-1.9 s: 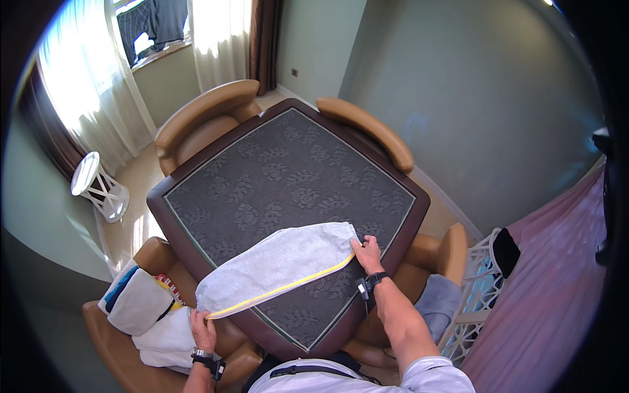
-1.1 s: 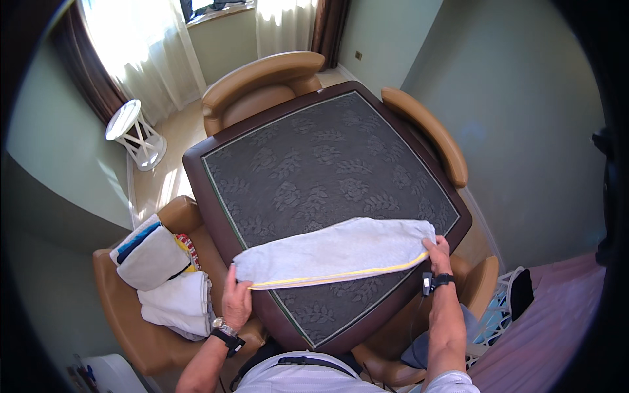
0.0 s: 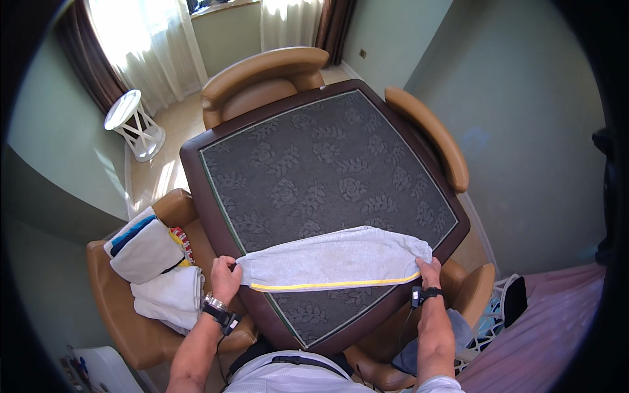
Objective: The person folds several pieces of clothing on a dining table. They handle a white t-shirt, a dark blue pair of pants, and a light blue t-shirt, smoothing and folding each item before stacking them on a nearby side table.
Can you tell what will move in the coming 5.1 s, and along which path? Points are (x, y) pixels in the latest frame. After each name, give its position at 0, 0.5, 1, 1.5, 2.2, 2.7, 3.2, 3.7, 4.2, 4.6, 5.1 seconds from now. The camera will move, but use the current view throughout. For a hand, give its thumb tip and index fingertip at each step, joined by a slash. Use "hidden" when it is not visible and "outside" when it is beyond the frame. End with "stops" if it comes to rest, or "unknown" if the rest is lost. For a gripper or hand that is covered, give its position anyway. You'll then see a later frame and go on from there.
light gray pants with yellow stripe: (336, 260) (310, 263) (306, 259) (303, 261) (300, 260) (307, 260) (304, 259) (298, 261) stops
left hand: (238, 264)/(232, 262) (265, 256)/(274, 257) (285, 268)/(272, 254) (277, 264)/(269, 250) (299, 278)/(297, 257) (297, 279)/(292, 256) (294, 278)/(294, 259) (279, 264)/(277, 254) (258, 262)/(255, 256) (270, 260)/(259, 253) (274, 264)/(264, 253)
right hand: (416, 260)/(421, 255) (346, 257)/(360, 240) (315, 282)/(319, 271) (349, 260)/(351, 254) (304, 262)/(310, 242) (341, 248)/(356, 228) (316, 267)/(322, 250) (310, 259)/(312, 255) (305, 261)/(307, 252) stops

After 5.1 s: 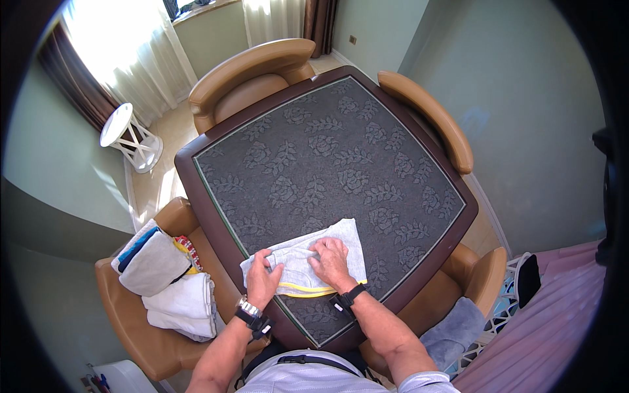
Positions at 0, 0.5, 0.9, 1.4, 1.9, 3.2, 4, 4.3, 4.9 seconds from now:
light gray pants with yellow stripe: (300, 261) (300, 260) (300, 260) (299, 261) (300, 261) (307, 258) (306, 259) (314, 259) (312, 275)
left hand: (280, 264)/(269, 255) (284, 267)/(276, 268) (286, 277)/(282, 281) (288, 271)/(285, 265) (283, 267)/(276, 255) (303, 279)/(297, 256) (269, 300)/(254, 282) (270, 269)/(246, 255) (265, 283)/(261, 279)
right hand: (311, 261)/(312, 251) (310, 262)/(311, 249) (308, 267)/(309, 250) (307, 269)/(308, 250) (306, 269)/(308, 247) (318, 269)/(324, 247) (354, 255)/(364, 247) (360, 256)/(366, 256) (351, 267)/(350, 258)

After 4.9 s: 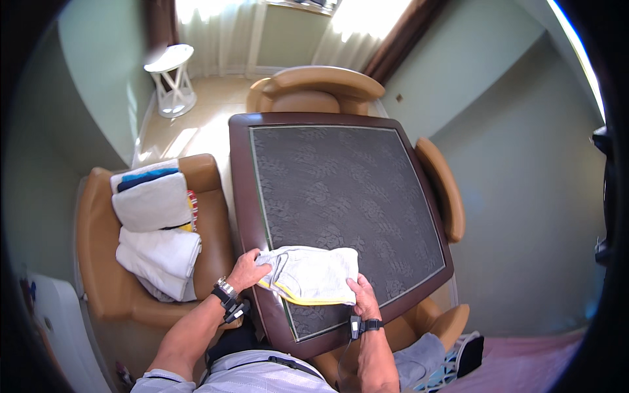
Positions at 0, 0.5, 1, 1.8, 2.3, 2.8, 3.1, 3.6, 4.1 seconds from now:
light gray pants with yellow stripe: (312, 274) (241, 311) (190, 364) outside hidden hidden hidden hidden hidden
left hand: (269, 265)/(263, 261) (204, 334)/(197, 323) (181, 392)/(171, 384) outside unknown
right hand: (347, 279)/(346, 273) (275, 299)/(267, 282) (199, 346)/(190, 338) outside unknown

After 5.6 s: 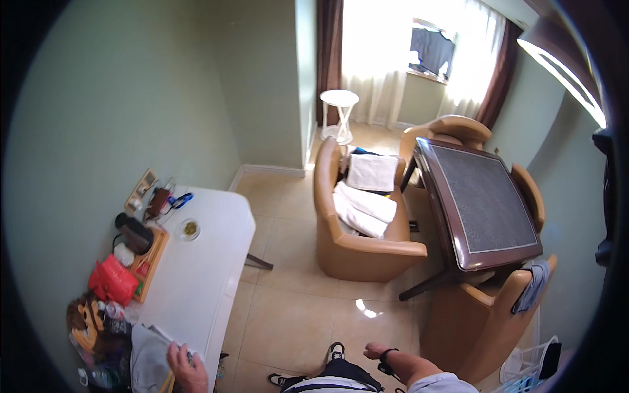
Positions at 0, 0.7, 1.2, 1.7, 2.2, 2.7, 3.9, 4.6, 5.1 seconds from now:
white printed long-sleeve shirt: (371, 172) (371, 172) (371, 172) (368, 180) (374, 211) (394, 213) (501, 178) (478, 202) (498, 197)
left hand: (194, 356)/(186, 349) (342, 259)/(345, 249) (350, 178)/(347, 179) (351, 179)/(345, 183) (354, 224)/(354, 227) (381, 225)/(381, 221) (476, 138)/(478, 136) (450, 158)/(453, 157) (490, 156)/(491, 155)
right hand: (363, 353)/(365, 351) (386, 345)/(386, 345) (398, 309)/(398, 311) (391, 342)/(392, 344) (416, 288)/(417, 290) (408, 238)/(405, 229) (517, 166)/(520, 163) (480, 235)/(475, 227) (529, 206)/(527, 199)

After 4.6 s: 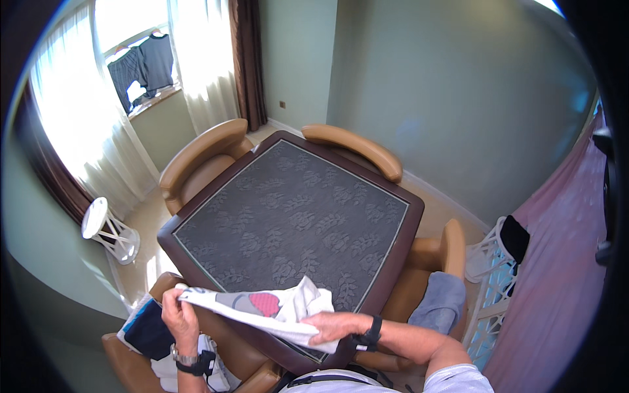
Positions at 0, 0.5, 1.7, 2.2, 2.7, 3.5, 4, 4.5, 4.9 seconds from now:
white printed long-sleeve shirt: (272, 310) (300, 255) (290, 253) (286, 253) (288, 256) (289, 264) (293, 258) (303, 246) (291, 246)
left hand: (182, 298)/(183, 295) (232, 226)/(232, 226) (297, 313)/(294, 295) (289, 303)/(287, 299) (230, 310)/(231, 307) (269, 330)/(263, 319) (237, 314)/(236, 310) (195, 231)/(197, 226) (247, 273)/(242, 264)
right hand: (312, 343)/(299, 332) (366, 216)/(355, 208) (333, 291)/(333, 281) (336, 269)/(347, 257) (340, 272)/(345, 261) (358, 264)/(350, 257) (372, 228)/(369, 227) (372, 156)/(372, 152) (343, 221)/(344, 218)

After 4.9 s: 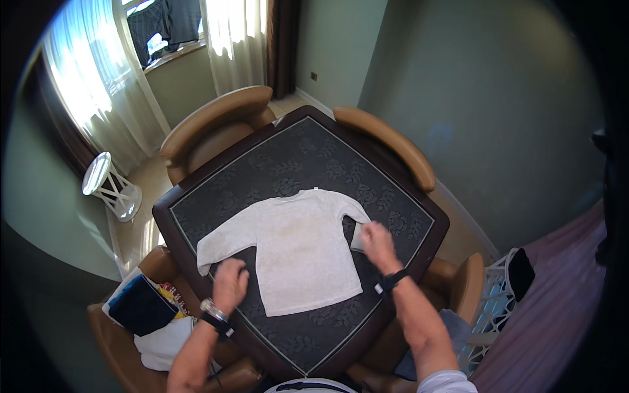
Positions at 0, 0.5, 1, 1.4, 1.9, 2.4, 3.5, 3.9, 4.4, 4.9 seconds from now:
white printed long-sleeve shirt: (300, 252) (301, 252) (307, 269) (306, 268) (304, 268) (301, 269) (295, 253) (301, 271) stops
left hand: (245, 274)/(241, 264) (271, 307)/(261, 293) (268, 320)/(257, 307) (270, 322)/(260, 310) (265, 323)/(254, 310) (302, 276)/(304, 261) (317, 240)/(316, 241) (310, 232)/(318, 236) (308, 230)/(318, 232) (301, 232)/(309, 233)
right hand: (363, 233)/(365, 229) (348, 279)/(359, 269) (353, 301)/(362, 293) (368, 258)/(374, 263) (396, 240)/(395, 239) (403, 237)/(401, 241) (314, 250)/(330, 229) (345, 309)/(354, 293) (346, 317)/(349, 305) (334, 292)/(335, 287)

